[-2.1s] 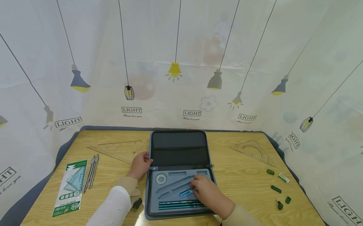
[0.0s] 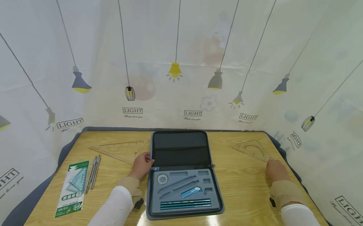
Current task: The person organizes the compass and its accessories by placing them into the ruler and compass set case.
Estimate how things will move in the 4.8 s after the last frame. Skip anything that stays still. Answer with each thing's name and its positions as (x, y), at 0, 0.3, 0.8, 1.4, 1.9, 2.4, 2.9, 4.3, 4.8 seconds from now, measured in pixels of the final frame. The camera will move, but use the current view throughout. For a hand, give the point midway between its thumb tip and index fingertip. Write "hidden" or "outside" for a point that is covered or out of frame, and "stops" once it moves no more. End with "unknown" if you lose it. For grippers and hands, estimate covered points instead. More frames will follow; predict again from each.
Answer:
green pencil sharpener: hidden hidden (232, 167) (214, 174) (206, 181) stops

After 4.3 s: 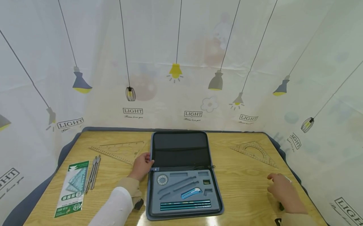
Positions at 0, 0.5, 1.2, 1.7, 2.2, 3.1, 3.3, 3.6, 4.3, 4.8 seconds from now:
long green lead case: hidden (276, 188) (255, 177) (232, 171) (204, 170) (172, 174) stops

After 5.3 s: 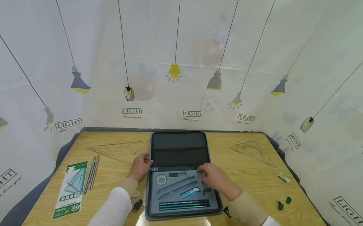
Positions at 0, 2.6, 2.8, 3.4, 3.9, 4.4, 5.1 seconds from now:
small green box: (289, 200) hidden hidden (221, 172) (197, 170) (184, 171) (180, 173)
right hand: (199, 171) (277, 195) (271, 191) (220, 171) (196, 169) (183, 170) (181, 169)

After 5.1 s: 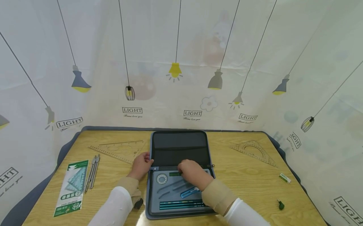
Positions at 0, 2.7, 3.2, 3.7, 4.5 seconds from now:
green L-shaped compass attachment: (281, 205) hidden (275, 200) (267, 193) (213, 185)

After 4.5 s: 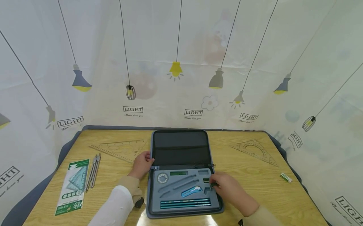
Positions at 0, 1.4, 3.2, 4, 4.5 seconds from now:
green L-shaped compass attachment: (214, 185) (207, 190) stops
white and green eraser: (286, 178) (286, 178) hidden (249, 165) (217, 166)

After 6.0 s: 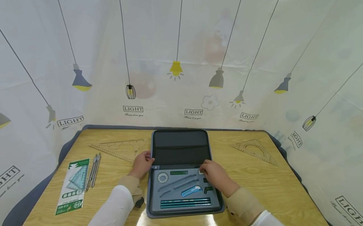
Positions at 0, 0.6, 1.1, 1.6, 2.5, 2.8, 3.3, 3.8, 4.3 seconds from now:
clear set square with protractor: (255, 149) (255, 149) (254, 150) (246, 164) (244, 166) (245, 166) (244, 163) (244, 134) (201, 131)
right hand: (201, 168) (227, 152) (240, 154) (232, 171) (244, 164) (245, 163) (249, 155) (253, 133) (214, 123)

